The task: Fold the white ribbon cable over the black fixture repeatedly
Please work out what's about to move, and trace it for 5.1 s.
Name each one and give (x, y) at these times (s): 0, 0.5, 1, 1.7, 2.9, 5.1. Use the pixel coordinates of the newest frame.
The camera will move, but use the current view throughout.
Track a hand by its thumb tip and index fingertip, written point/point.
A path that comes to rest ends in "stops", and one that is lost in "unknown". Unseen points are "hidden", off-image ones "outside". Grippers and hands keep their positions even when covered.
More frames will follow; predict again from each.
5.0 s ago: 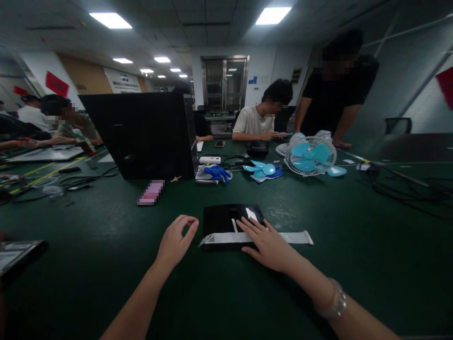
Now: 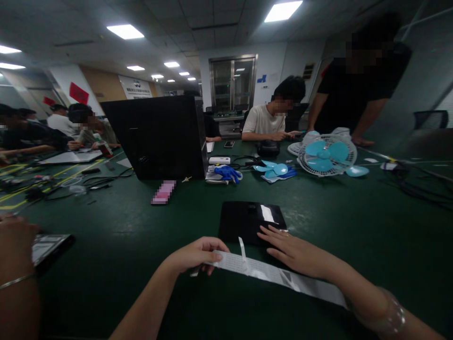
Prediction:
white ribbon cable: (263, 271) (260, 263) (256, 238) (257, 239) (257, 239) hidden
glossy black fixture plate: (251, 223) (242, 229) (386, 217) stops
left hand: (225, 258)/(229, 257) (223, 245)/(224, 247) (221, 243)/(222, 236) (216, 241)/(215, 241) (212, 223)/(211, 229) (210, 225)/(211, 229)
right hand: (269, 250)/(258, 233) (265, 253)/(251, 241) (274, 242)/(254, 236) (273, 245)/(253, 237) (255, 255)/(244, 238) unknown

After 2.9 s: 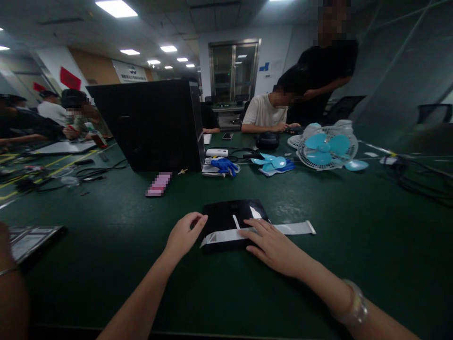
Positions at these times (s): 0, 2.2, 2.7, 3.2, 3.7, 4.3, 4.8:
white ribbon cable: (251, 232) hidden hidden (334, 202) (263, 241) (266, 266) (257, 284)
glossy black fixture plate: (236, 223) (236, 223) (236, 223) (236, 223) (236, 223) (381, 215) (298, 201)
left hand: (206, 217)/(206, 222) (204, 218)/(206, 222) (205, 218)/(205, 223) (206, 220)/(206, 216) (221, 242)/(224, 234) (219, 248)/(218, 255) (215, 250)/(215, 256)

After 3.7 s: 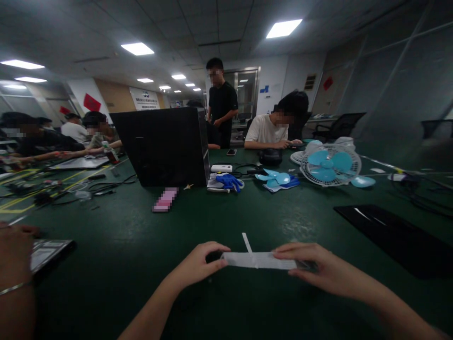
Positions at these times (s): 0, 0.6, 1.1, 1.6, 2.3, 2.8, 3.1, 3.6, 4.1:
white ribbon cable: (269, 261) (273, 289) (265, 309) (240, 320) (254, 253) (263, 253) stops
glossy black fixture plate: (395, 236) (394, 236) (304, 219) (252, 231) (243, 241) stops
left hand: (226, 261)/(229, 253) (224, 267)/(223, 275) (220, 269)/(220, 275) (217, 261)/(215, 268) (217, 240)/(216, 244) (215, 250)/(214, 250) (214, 252)/(213, 253) (217, 252)/(214, 252) (214, 238)/(212, 246)
right hand: (293, 271)/(273, 254) (342, 231)/(361, 233) (297, 242)/(297, 229) (273, 272)/(259, 250) (279, 269)/(260, 243) (281, 260)/(261, 251) (276, 264)/(262, 253) (258, 275)/(246, 250) (254, 276)/(244, 252)

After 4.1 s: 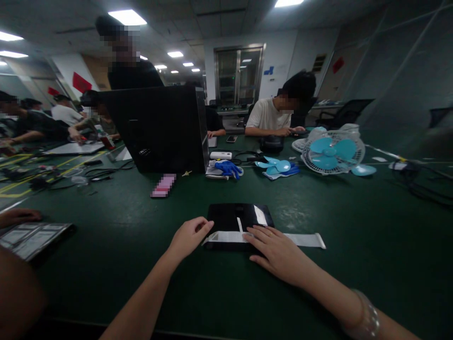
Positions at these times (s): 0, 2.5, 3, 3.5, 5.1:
white ribbon cable: (258, 239) (393, 231) (395, 233) (390, 210) (253, 269)
glossy black fixture plate: (241, 226) (241, 226) (241, 226) (241, 226) (311, 207)
left hand: (213, 223)/(211, 230) (209, 219)/(208, 227) (209, 220)/(209, 226) (210, 221)/(209, 224) (216, 246)/(218, 249)
right hand: (251, 257)/(242, 236) (374, 222)/(400, 227) (376, 227)/(389, 230) (379, 208)/(391, 201) (296, 225)/(293, 213)

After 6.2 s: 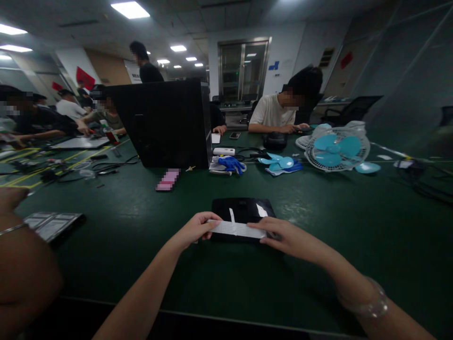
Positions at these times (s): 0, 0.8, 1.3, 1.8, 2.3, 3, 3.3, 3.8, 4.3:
white ribbon cable: (249, 231) (264, 225) (262, 228) (260, 229) (260, 229) (260, 229) (260, 229) (301, 221) (334, 227)
glossy black fixture plate: (244, 218) (244, 218) (244, 218) (244, 218) (244, 218) (244, 218) (244, 218) (286, 207) (319, 213)
left hand: (219, 223)/(222, 223) (217, 221)/(217, 221) (223, 228)/(217, 226) (214, 210)/(213, 220) stops
right hand: (265, 240)/(249, 221) (278, 230)/(261, 223) (269, 237)/(257, 220) (252, 248)/(244, 225) (254, 247)/(247, 218) (252, 242)/(246, 217) (251, 242)/(245, 219) (288, 223)/(285, 207) unknown

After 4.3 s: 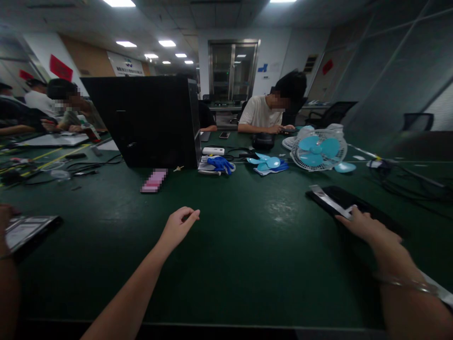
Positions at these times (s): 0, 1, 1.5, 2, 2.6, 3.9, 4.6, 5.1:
white ribbon cable: (315, 224) (380, 234) (373, 233) (361, 215) (251, 235) (249, 269) (244, 242) (248, 234)
glossy black fixture plate: (303, 211) (384, 222) (384, 222) (384, 222) (384, 222) (260, 213) (233, 224) (233, 224)
left hand: (198, 211)/(198, 220) (198, 211)/(197, 220) (198, 212)/(197, 220) (201, 214)/(200, 219) (215, 250)/(221, 239) (207, 241)/(212, 244) (207, 227)/(210, 229) (202, 230)/(203, 229)

